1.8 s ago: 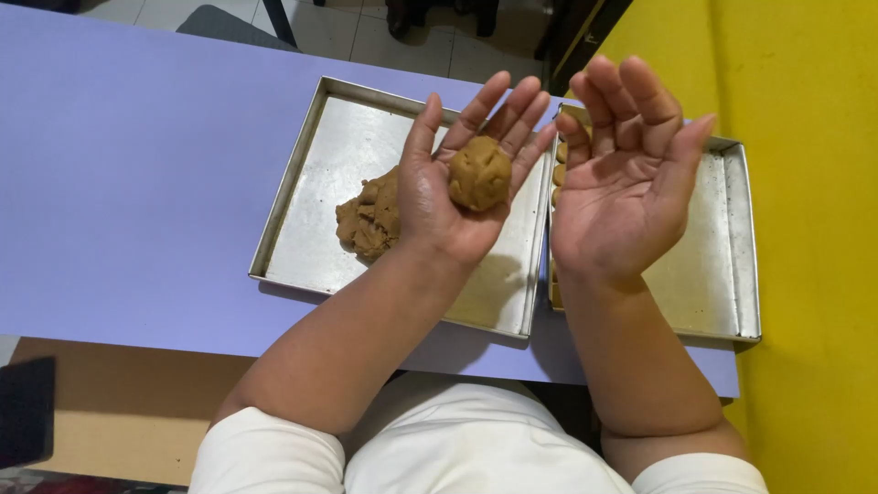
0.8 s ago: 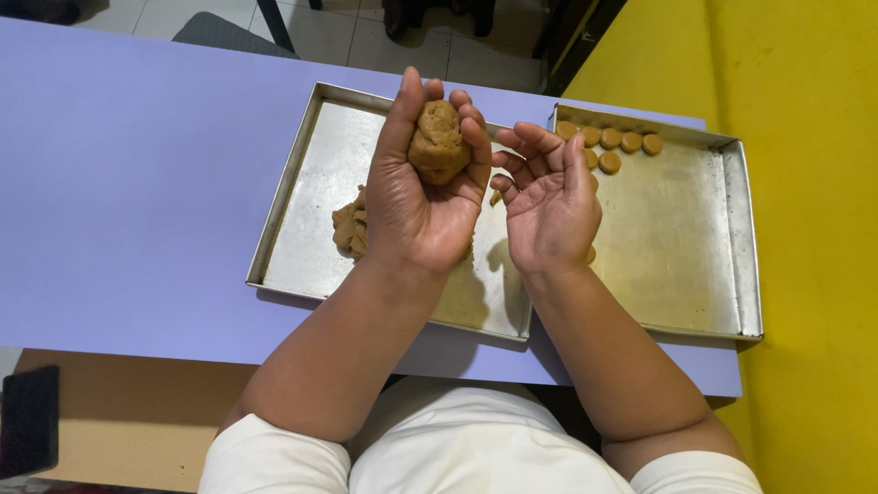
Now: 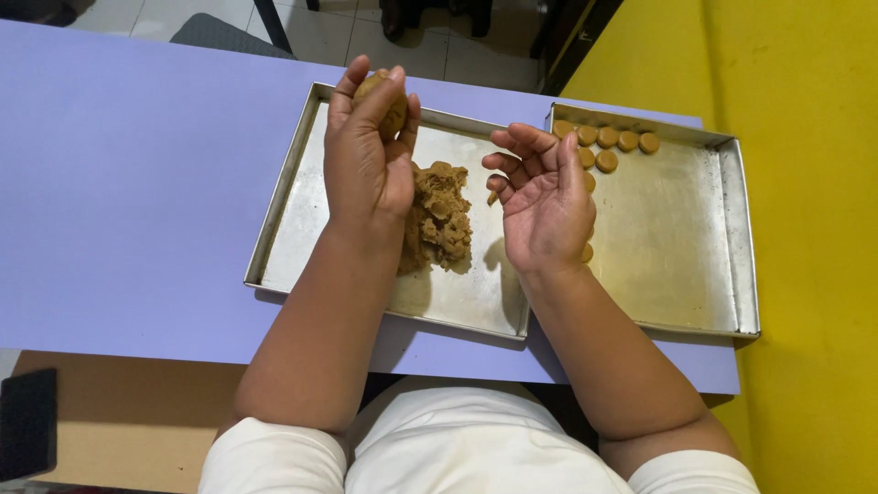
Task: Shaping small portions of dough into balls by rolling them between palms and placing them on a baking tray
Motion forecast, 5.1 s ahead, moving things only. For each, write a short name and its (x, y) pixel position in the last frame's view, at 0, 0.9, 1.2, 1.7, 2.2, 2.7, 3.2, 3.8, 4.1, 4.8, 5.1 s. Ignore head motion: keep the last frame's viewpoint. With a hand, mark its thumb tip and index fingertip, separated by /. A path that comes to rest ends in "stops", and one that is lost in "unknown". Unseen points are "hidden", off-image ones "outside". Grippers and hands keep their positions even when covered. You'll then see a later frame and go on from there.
large brown dough ball: (380, 104) (379, 125) stops
small brown dough portion: hidden hidden hidden hidden hidden (497, 155) (494, 147) (521, 143) (557, 132) (548, 136) (528, 146)
left hand: (399, 76)/(363, 63) (372, 84)/(376, 64) (468, 121)/(475, 102) (462, 124)/(462, 102) (446, 115)/(449, 101) (483, 125)/(479, 100) (498, 135)/(501, 107) (492, 133)/(497, 109) (496, 195)/(492, 198) (502, 156)/(512, 112) (506, 144)/(524, 112)
right hand: (572, 139)/(516, 131) (566, 142)/(512, 144) (487, 161)/(493, 149) (433, 228)/(436, 218) (458, 235)/(449, 236) (488, 170)/(494, 123) (491, 175)/(506, 131) (522, 151)/(529, 126) (553, 134)/(563, 114) (505, 157)/(546, 112) (509, 152)/(530, 102)

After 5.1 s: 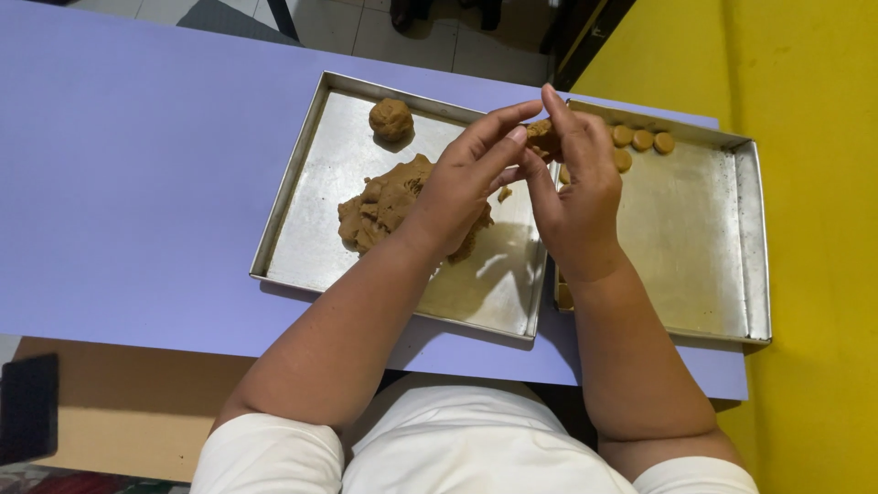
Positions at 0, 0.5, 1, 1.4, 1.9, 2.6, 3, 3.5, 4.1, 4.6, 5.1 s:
small brown dough portion: (543, 137) (532, 148) (546, 137) (569, 123) (543, 134) hidden hidden hidden hidden hidden hidden
left hand: (521, 134)/(540, 102) (533, 140)/(539, 116) (517, 140)/(523, 123) (489, 196)/(493, 203) (504, 131)/(510, 134) (416, 85)/(517, 61) (420, 84)/(518, 70) (415, 84)/(509, 63) (428, 89)/(508, 63) (455, 100)/(541, 91) (462, 100)/(547, 96)
right hand: (524, 144)/(548, 91) (515, 151)/(522, 124) (547, 137)/(556, 119) (570, 123)/(575, 103) (534, 144)/(541, 122) (470, 205)/(465, 140) (457, 202)/(455, 142) (473, 209)/(468, 154) (449, 266)/(432, 219) (455, 246)/(448, 187) (467, 218)/(475, 157)

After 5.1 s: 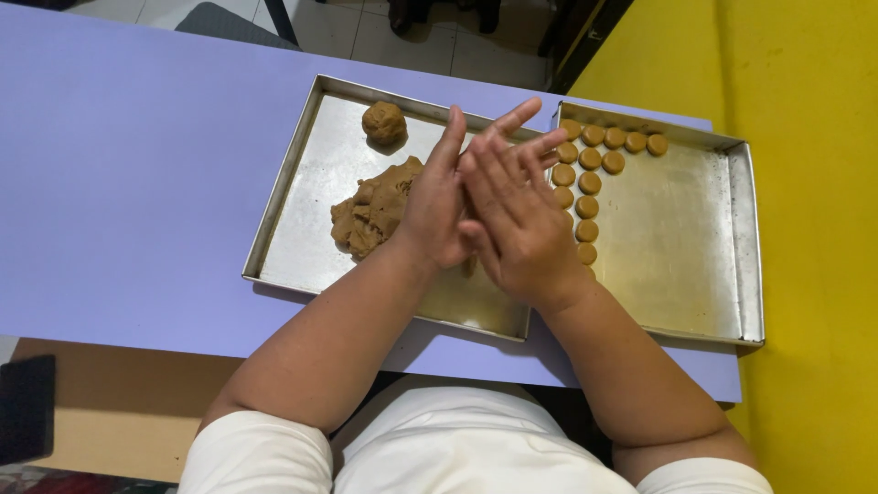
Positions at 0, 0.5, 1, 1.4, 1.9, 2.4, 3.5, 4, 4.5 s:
small brown dough portion: hidden (472, 181) (452, 184) (461, 187) hidden hidden (451, 188) hidden hidden
left hand: (453, 107)/(538, 103) (431, 103)/(514, 88) (401, 95)/(478, 66) (411, 98)/(489, 75) (420, 100)/(497, 76) (443, 106)/(524, 89) (401, 92)/(482, 61) (406, 94)/(489, 64) (445, 107)/(520, 89)
right hand: (459, 224)/(466, 164) (477, 205)/(480, 156) (466, 237)/(456, 184) (476, 230)/(467, 184) (453, 271)/(437, 222) (441, 263)/(436, 208) (464, 256)/(454, 205) (444, 278)/(428, 227) (440, 259)/(437, 204)

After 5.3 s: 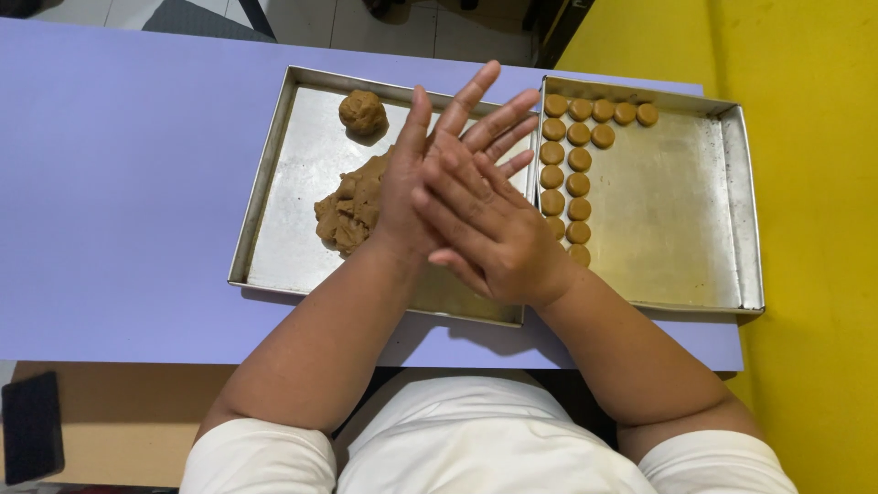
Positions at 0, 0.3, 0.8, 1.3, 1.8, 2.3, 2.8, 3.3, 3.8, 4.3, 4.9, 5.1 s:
small brown dough portion: hidden (425, 181) (435, 174) (445, 167) (454, 160) (435, 170) (433, 175) (431, 181) (425, 181) (433, 183) (435, 182) (441, 180)
left hand: (416, 89)/(497, 66) (386, 81)/(464, 49) (418, 94)/(498, 72) (415, 85)/(502, 63) (393, 85)/(478, 49) (368, 80)/(449, 40) (384, 86)/(464, 43) (373, 83)/(468, 41) (367, 83)/(459, 38) (372, 80)/(474, 38) (376, 83)/(473, 42) (384, 86)/(480, 43)
right hand: (429, 254)/(417, 197) (437, 259)/(421, 209) (430, 264)/(416, 209) (442, 229)/(443, 166) (465, 205)/(465, 147) (454, 236)/(440, 182) (437, 268)/(415, 216) (456, 244)/(444, 181) (451, 227)/(434, 175) (480, 225)/(453, 168) (459, 240)/(432, 188) (453, 225)/(430, 177)

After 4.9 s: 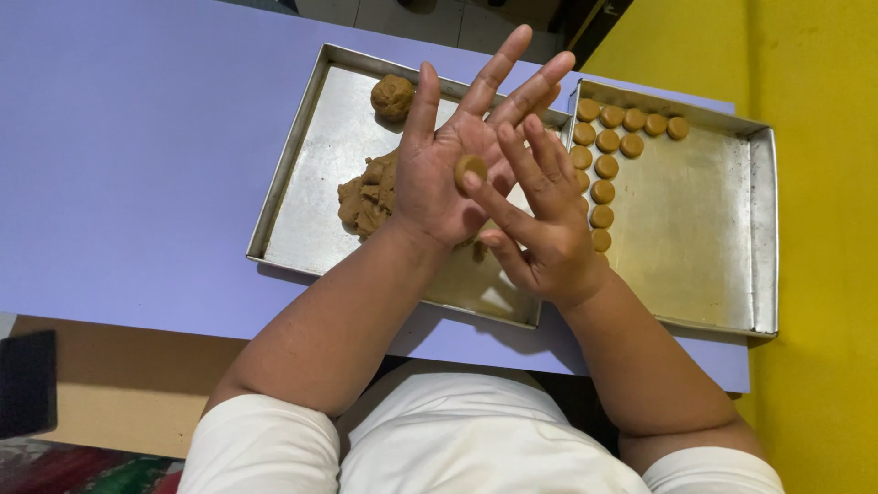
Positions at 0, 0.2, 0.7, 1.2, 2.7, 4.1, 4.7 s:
right hand: (489, 233)/(467, 178) (484, 217)/(465, 167) (484, 213)/(467, 164) (481, 217)/(460, 171) (482, 225)/(465, 172) (485, 235)/(469, 180) (474, 247)/(471, 182)

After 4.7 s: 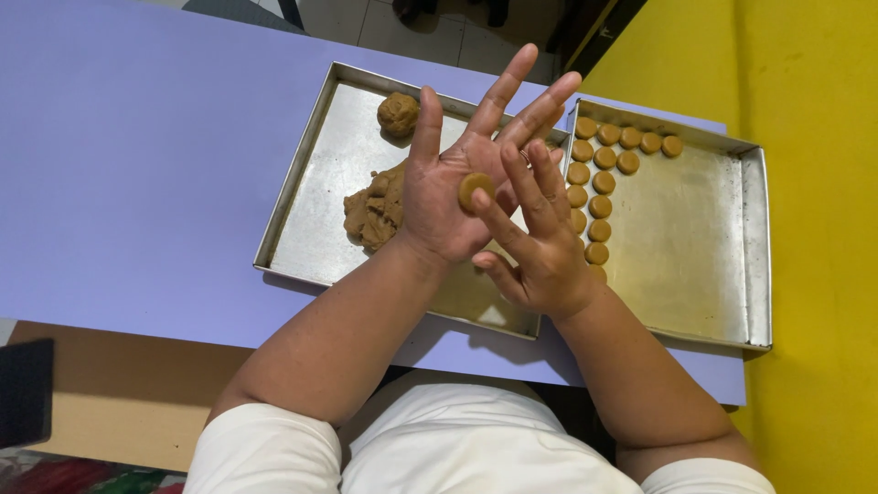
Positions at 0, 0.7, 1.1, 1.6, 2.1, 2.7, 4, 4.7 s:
small brown dough portion: (476, 192) (479, 200) (485, 199) (510, 202) (654, 119) (693, 153) (698, 141) (698, 141)
left hand: (424, 89)/(531, 53) (421, 91)/(542, 55) (420, 95)/(537, 57) (439, 107)/(539, 57) (410, 98)/(495, 55) (423, 96)/(492, 61) (426, 84)/(474, 49) (537, 146)/(550, 98)
right hand: (479, 259)/(476, 196) (504, 226)/(499, 173) (498, 225)/(496, 169) (489, 227)/(499, 198) (655, 124)/(675, 86) (695, 152)/(705, 148) (496, 221)/(489, 223) (515, 182)/(532, 143)

